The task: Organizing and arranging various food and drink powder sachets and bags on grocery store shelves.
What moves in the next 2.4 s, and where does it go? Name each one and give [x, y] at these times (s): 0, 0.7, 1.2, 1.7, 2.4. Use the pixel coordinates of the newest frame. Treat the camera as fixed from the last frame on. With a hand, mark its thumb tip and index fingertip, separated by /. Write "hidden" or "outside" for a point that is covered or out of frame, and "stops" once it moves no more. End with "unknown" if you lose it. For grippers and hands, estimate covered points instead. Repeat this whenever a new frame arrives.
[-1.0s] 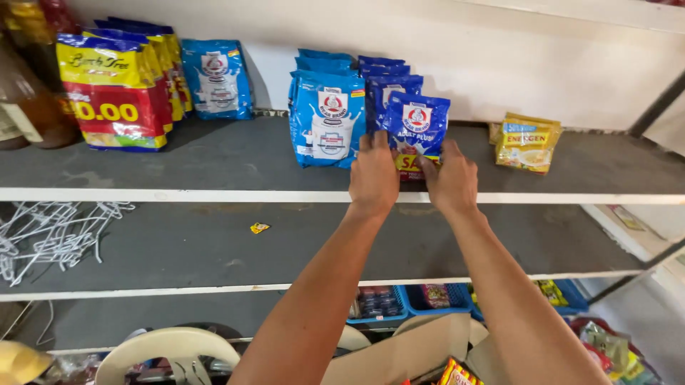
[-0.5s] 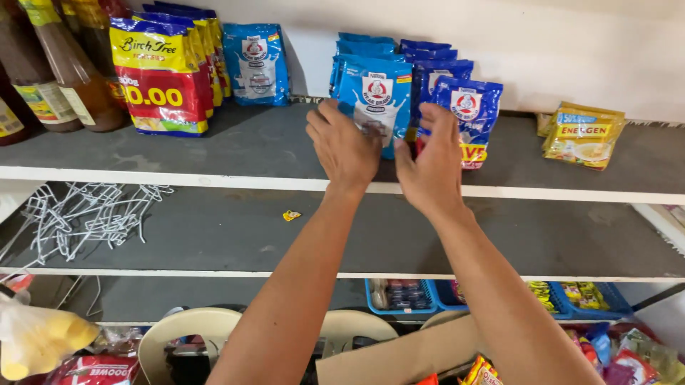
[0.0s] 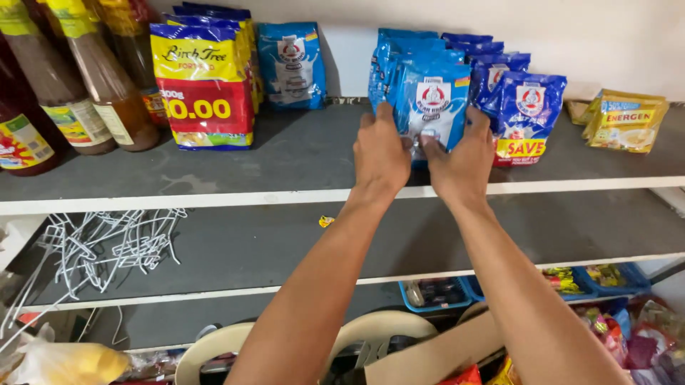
light blue Bear Brand milk bag: [431, 110] [430, 103] [437, 100] [413, 107] [305, 79]
light blue Bear Brand milk bag: [291, 65] [306, 64] [302, 69] [302, 69] hidden
left hand: [403, 142]/[386, 112] [307, 127]/[306, 95] [378, 120]/[356, 98] [373, 128]/[366, 104] [312, 143]/[299, 103]
right hand: [425, 141]/[473, 110] [318, 89]/[335, 72] [434, 121]/[464, 95] [404, 136]/[445, 115] [338, 112]/[367, 100]

